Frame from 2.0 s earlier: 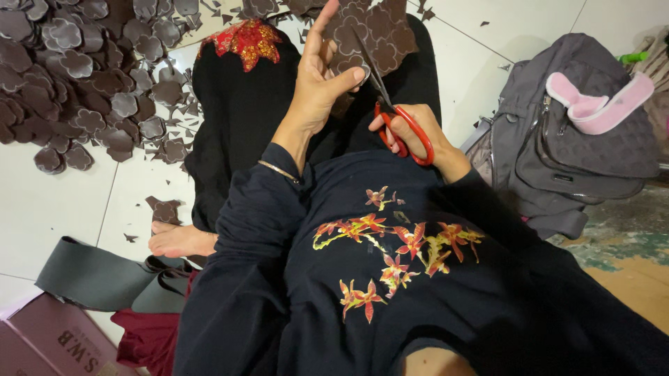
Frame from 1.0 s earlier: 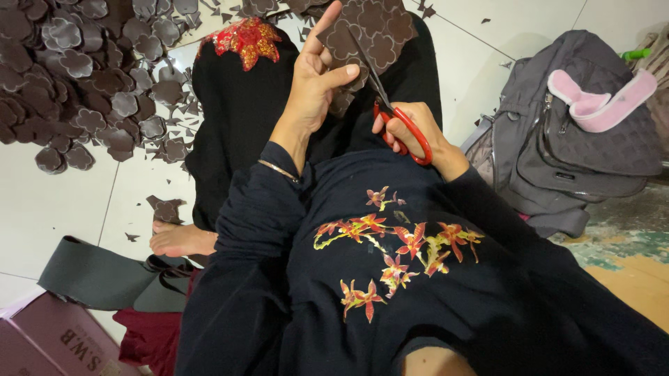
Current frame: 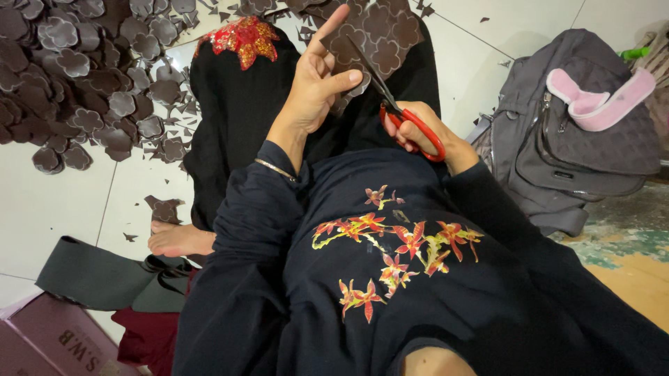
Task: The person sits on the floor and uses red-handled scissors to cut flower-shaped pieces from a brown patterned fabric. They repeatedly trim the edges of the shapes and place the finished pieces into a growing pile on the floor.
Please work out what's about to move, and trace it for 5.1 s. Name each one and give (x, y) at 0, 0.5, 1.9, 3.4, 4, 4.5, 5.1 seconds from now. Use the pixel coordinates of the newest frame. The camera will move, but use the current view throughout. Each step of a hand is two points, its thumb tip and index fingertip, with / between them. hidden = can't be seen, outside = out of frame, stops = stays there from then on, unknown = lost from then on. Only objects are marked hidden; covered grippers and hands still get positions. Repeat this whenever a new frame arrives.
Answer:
brown flower-patterned fabric sheet: (374, 38) (367, 40) (349, 38) (375, 48) (367, 40) stops
left hand: (360, 82)/(345, 10) (358, 79)/(348, 16) (330, 39)/(329, 19) (340, 38)/(339, 20) (349, 44)/(336, 11) (348, 47)/(335, 9) (348, 52)/(337, 13)
right hand: (407, 127)/(396, 134) (407, 126)/(401, 134) (410, 117)/(396, 138) (395, 114)/(380, 135) (391, 111)/(378, 131) (389, 114)/(379, 125) (387, 115)/(378, 123)

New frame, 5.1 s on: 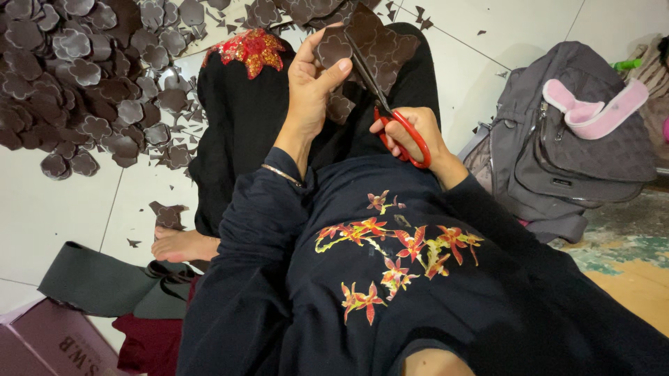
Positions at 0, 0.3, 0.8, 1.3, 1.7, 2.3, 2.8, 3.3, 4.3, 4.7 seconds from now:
red-handled scissors: (386, 110) (386, 110) (385, 109) (390, 110) (391, 110) (389, 108) (391, 110) (394, 109) (484, 48) (448, 79)
brown flower-patterned fabric sheet: (371, 50) (371, 51) (369, 50) (372, 58) (363, 54) (380, 55) (384, 57) (387, 60) (392, 50) (400, 91)
left hand: (350, 61)/(339, 24) (350, 62)/(339, 25) (351, 63)/(342, 25) (353, 68)/(347, 33) (345, 54)/(343, 33) (344, 57)/(343, 27) (347, 59)/(346, 29) (350, 61)/(351, 30) (342, 57)/(343, 23) (344, 100)/(354, 61)
right hand: (387, 122)/(378, 131) (387, 123)/(381, 132) (383, 123)/(386, 136) (402, 123)/(388, 139) (397, 119)/(389, 138) (391, 123)/(385, 134) (388, 125)/(392, 136) (394, 125)/(393, 135) (433, 71)/(445, 68) (430, 96)/(439, 90)

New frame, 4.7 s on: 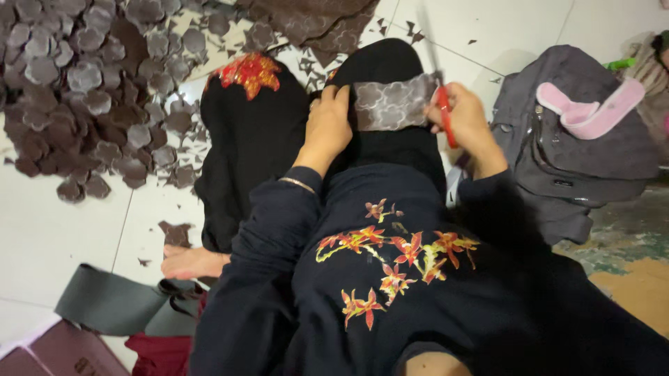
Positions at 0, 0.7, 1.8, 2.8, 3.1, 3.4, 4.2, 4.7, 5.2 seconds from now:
red-handled scissors: (440, 89) (427, 91) (434, 103) (394, 131) (385, 135) (389, 132) (380, 145) (378, 140) (378, 147)
small brown fabric flower piece: hidden hidden (382, 122) (348, 106) (342, 106) (343, 101) (344, 103) (344, 113) (343, 111)
left hand: (342, 114)/(349, 77) (345, 104)/(351, 95) (382, 137)/(381, 126) (353, 119)/(345, 106) (348, 115)/(340, 105) (352, 112)/(344, 99) (354, 114)/(342, 100) (356, 120)/(344, 105) (355, 120)/(343, 106)
right hand: (424, 106)/(433, 100) (405, 112)/(415, 107) (398, 131)/(409, 123) (381, 158)/(376, 139) (374, 165)/(371, 148) (380, 164)/(374, 149) (374, 177)/(369, 157) (378, 179)/(368, 159) (373, 185)/(366, 159)

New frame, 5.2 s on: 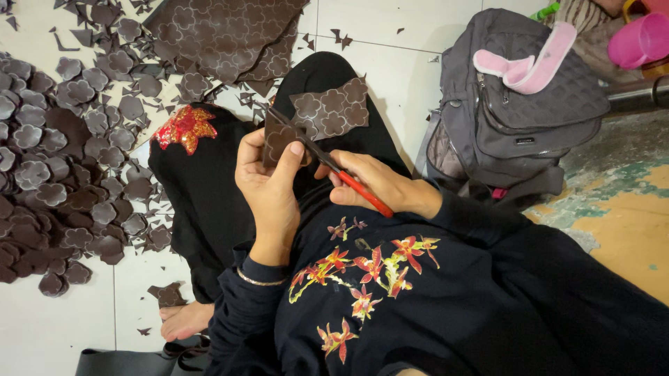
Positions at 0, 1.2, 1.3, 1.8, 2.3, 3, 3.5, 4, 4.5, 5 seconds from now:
red-handled scissors: (328, 161) (339, 160) (339, 160) (343, 159) (342, 159) (332, 163) (343, 149) (350, 159) (347, 152) (351, 156)
small brown fabric flower piece: (281, 139) (292, 134) (292, 134) (295, 134) (296, 134) (286, 141) (279, 139) (277, 134) (295, 135) (297, 136)
left hand: (295, 144)/(280, 133) (307, 139)/(292, 125) (307, 139)/(292, 125) (310, 140)/(295, 125) (310, 141)/(295, 125) (299, 145)/(285, 133) (288, 144)/(281, 134) (289, 142)/(283, 136) (305, 143)/(299, 135) (307, 143)/(302, 135)
right hand: (332, 201)/(323, 174) (354, 190)/(334, 180) (356, 190)/(337, 181) (360, 189)/(342, 182) (358, 187)/(344, 185) (350, 191)/(343, 192) (350, 189)/(336, 164) (358, 199)/(344, 172) (367, 191)/(351, 175) (374, 187)/(360, 183)

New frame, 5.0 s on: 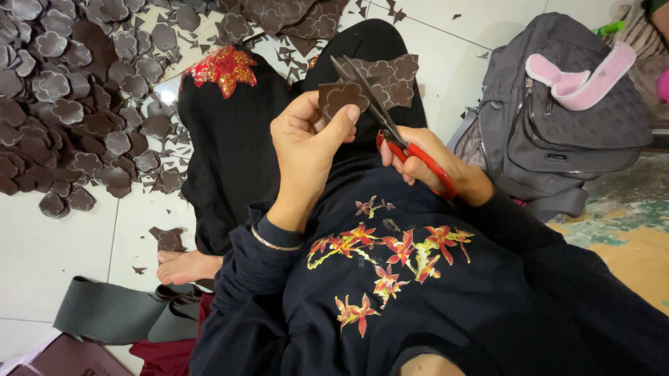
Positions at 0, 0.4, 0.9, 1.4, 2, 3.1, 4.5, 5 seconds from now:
red-handled scissors: (392, 132) (392, 133) (397, 130) (405, 124) (413, 83) (390, 138) stops
small brown fabric flower piece: (342, 99) (343, 99) (343, 99) (336, 98) (359, 102) (339, 103) (338, 105) (332, 105)
left hand: (351, 108)/(347, 99) (353, 108)/(349, 98) (351, 108)/(348, 97) (344, 108)/(343, 97) (367, 111)/(358, 96) (352, 111)/(344, 110) (351, 111)/(341, 114) (345, 108)/(335, 111)
right hand: (414, 167)/(391, 163) (414, 170)/(393, 165) (419, 164)/(402, 163) (426, 154)/(418, 155) (385, 125)/(377, 105) (422, 190)/(369, 153) (436, 184)/(367, 156) (431, 184)/(388, 166)

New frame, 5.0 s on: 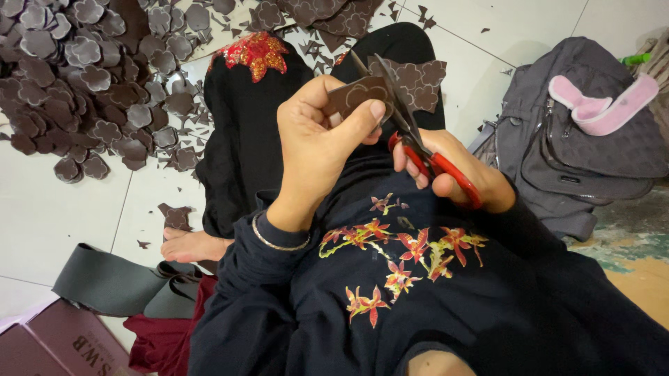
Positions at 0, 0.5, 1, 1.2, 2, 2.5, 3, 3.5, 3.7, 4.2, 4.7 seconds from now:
red-handled scissors: (412, 138) (415, 139) (422, 139) (426, 138) (423, 139) (416, 136) (413, 133) (422, 123) (418, 128) (416, 129) (421, 136)
small brown fabric flower piece: (362, 99) (363, 101) (361, 101) (363, 97) (362, 95) (368, 89) (369, 86) (364, 82) (369, 87) (372, 94) (368, 100)
left hand: (374, 103)/(363, 106) (377, 106)/(366, 109) (375, 108)/(366, 105) (373, 101)/(368, 101) (376, 102)/(366, 104) (379, 94)/(374, 96) (380, 93)/(374, 92) (374, 93)/(367, 88) (378, 97)/(376, 91) (383, 102)/(379, 102) (381, 107)/(373, 108)
right hand: (453, 187)/(406, 168) (455, 185)/(418, 172) (455, 186)/(429, 170) (452, 186)/(431, 166) (439, 184)/(432, 166) (436, 179)/(421, 167) (436, 177)/(418, 171) (444, 175)/(404, 142) (439, 182)/(402, 143) (444, 183)/(410, 155) (451, 185)/(427, 161)

